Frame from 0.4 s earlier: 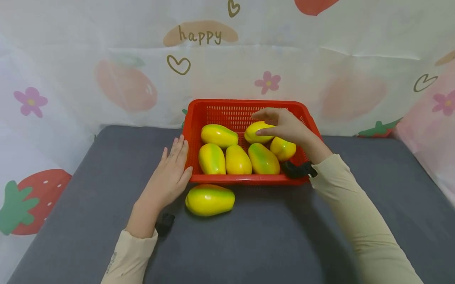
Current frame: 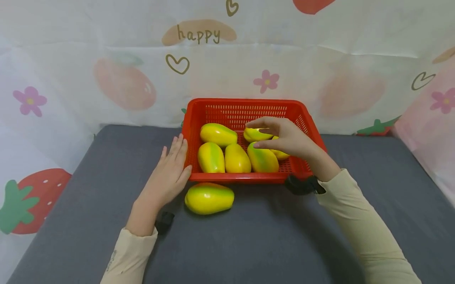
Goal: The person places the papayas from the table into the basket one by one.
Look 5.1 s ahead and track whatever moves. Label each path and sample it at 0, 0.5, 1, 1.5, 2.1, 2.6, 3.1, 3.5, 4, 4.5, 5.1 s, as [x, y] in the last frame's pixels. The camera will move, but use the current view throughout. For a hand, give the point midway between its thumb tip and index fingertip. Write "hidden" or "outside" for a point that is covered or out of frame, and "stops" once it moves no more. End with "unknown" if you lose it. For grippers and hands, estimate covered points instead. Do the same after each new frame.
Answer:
yellow-green papaya: [209, 199] [209, 199] [209, 199] [209, 199] [209, 199] [209, 199] [210, 201] [207, 205] [208, 206] [206, 203] [202, 211]
right hand: [247, 138] [247, 157] [243, 179] [237, 194] [230, 201] [232, 194] [228, 193] [225, 194] [224, 195] [224, 195] [220, 199]

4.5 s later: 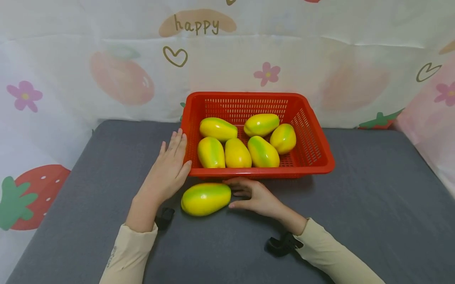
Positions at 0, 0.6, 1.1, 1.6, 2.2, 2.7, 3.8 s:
yellow-green papaya: [206, 199] [203, 207] [200, 211] [201, 210] [208, 204] [229, 173] [260, 147]
right hand: [224, 190] [221, 195] [215, 199] [217, 200] [228, 193] [248, 169] [273, 148]

